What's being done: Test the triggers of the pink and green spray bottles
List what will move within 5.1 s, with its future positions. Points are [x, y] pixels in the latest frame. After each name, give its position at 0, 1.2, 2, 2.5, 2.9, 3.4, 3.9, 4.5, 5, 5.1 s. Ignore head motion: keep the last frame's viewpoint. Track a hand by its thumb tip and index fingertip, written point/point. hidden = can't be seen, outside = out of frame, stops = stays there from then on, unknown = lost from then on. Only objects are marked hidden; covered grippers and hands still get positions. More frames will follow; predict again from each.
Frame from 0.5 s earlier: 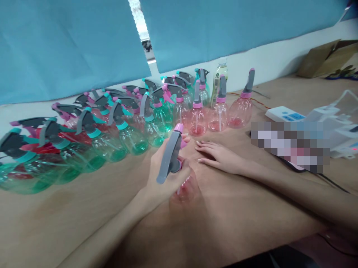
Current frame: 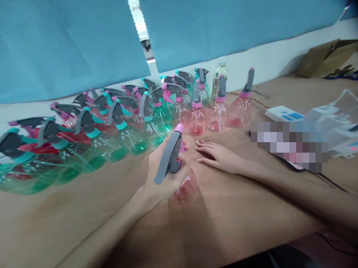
left hand: [184, 164]/[186, 149] [186, 158]/[185, 136] [185, 155]/[183, 135] [187, 156]/[188, 140] [188, 155]/[189, 139] [186, 157]/[182, 146] [185, 159]/[185, 147] [187, 155]/[182, 138] [189, 153]/[180, 133] [190, 152]/[180, 133]

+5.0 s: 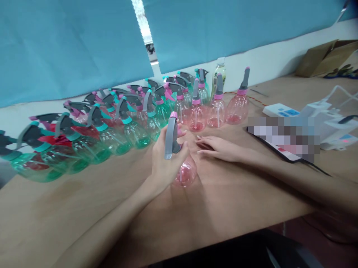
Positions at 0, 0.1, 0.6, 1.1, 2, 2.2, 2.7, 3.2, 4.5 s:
pink spray bottle with grey trigger head: [181, 159] [181, 158] [202, 155] [191, 136] [173, 119] [173, 118] [172, 116] [172, 112] [172, 112]
pink spray bottle with grey trigger head: [196, 112] [196, 112] [196, 112] [196, 112] [196, 112] [196, 112] [196, 112] [196, 112] [199, 141]
left hand: [187, 143]/[179, 125] [187, 142]/[179, 125] [211, 144]/[197, 122] [178, 162]/[176, 146] [176, 166]/[181, 159] [176, 166]/[181, 160] [175, 164]/[179, 159] [189, 148]/[192, 142] [203, 139]/[193, 117]
right hand: [199, 153]/[194, 145] [201, 150]/[195, 142] [198, 179]/[187, 146] [189, 150]/[192, 132] [172, 128]/[180, 117] [172, 127]/[179, 111] [173, 127]/[180, 109] [201, 115]/[203, 108] [192, 157]/[198, 136]

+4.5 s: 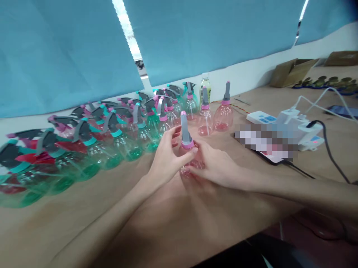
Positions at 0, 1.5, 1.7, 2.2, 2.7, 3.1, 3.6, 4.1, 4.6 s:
pink spray bottle with grey trigger head: [189, 151] [161, 169] [162, 169] [165, 168] [166, 166] [165, 166] stops
left hand: [194, 149]/[183, 128] [166, 155]/[169, 153] [167, 156]/[173, 148] [169, 152]/[171, 147] [171, 151]/[167, 152] [170, 151]/[165, 152] [171, 153]/[173, 139] stops
right hand: [185, 167]/[190, 145] [189, 165]/[186, 152] [189, 165]/[186, 152] [190, 163]/[186, 152] stops

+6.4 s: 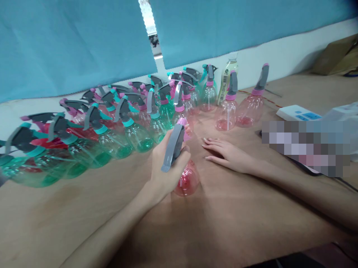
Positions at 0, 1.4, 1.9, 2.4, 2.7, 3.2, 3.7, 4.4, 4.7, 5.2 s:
left hand: [186, 150]/[187, 144] [193, 149]/[191, 130] [190, 150]/[191, 137] [190, 150]/[190, 147] [190, 149]/[189, 147] [188, 151]/[191, 136] [190, 152]/[192, 133] [190, 150]/[191, 135] [190, 150]/[191, 137] [188, 151]/[188, 146]

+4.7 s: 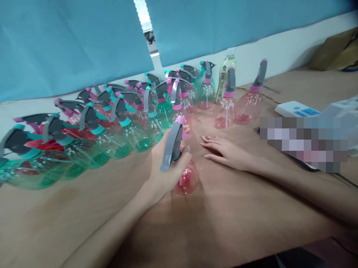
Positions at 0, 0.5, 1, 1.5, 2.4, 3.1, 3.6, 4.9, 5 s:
left hand: [188, 149]/[189, 135] [186, 150]/[186, 145] [184, 153]/[186, 145] [184, 153]/[187, 147] [186, 150]/[188, 138] [185, 151]/[184, 147] [186, 151]/[184, 146] [183, 154]/[184, 151] [185, 154]/[186, 151]

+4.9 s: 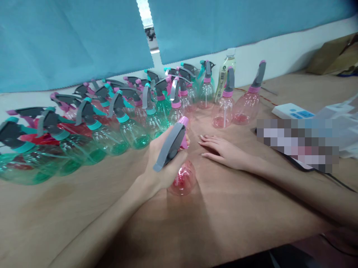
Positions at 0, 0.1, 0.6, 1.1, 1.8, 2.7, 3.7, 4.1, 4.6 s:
pink spray bottle with grey trigger head: [178, 165] [178, 166] [181, 163] [183, 166] [236, 150] [203, 113] [200, 107] stops
left hand: [180, 151]/[182, 148] [182, 152]/[183, 148] [184, 149]/[187, 136] [188, 149]/[188, 125] [257, 130]/[235, 101] [199, 150]/[201, 150] [199, 148]/[203, 147] [207, 141]/[212, 140] [209, 140]/[213, 141]
right hand: [203, 156]/[197, 145] [203, 156]/[197, 145] [203, 156]/[198, 144] [212, 166]/[204, 152] [228, 169]/[226, 139] [198, 120]/[205, 108] [220, 115]/[218, 103] [228, 106]/[230, 93] [217, 106]/[224, 95]

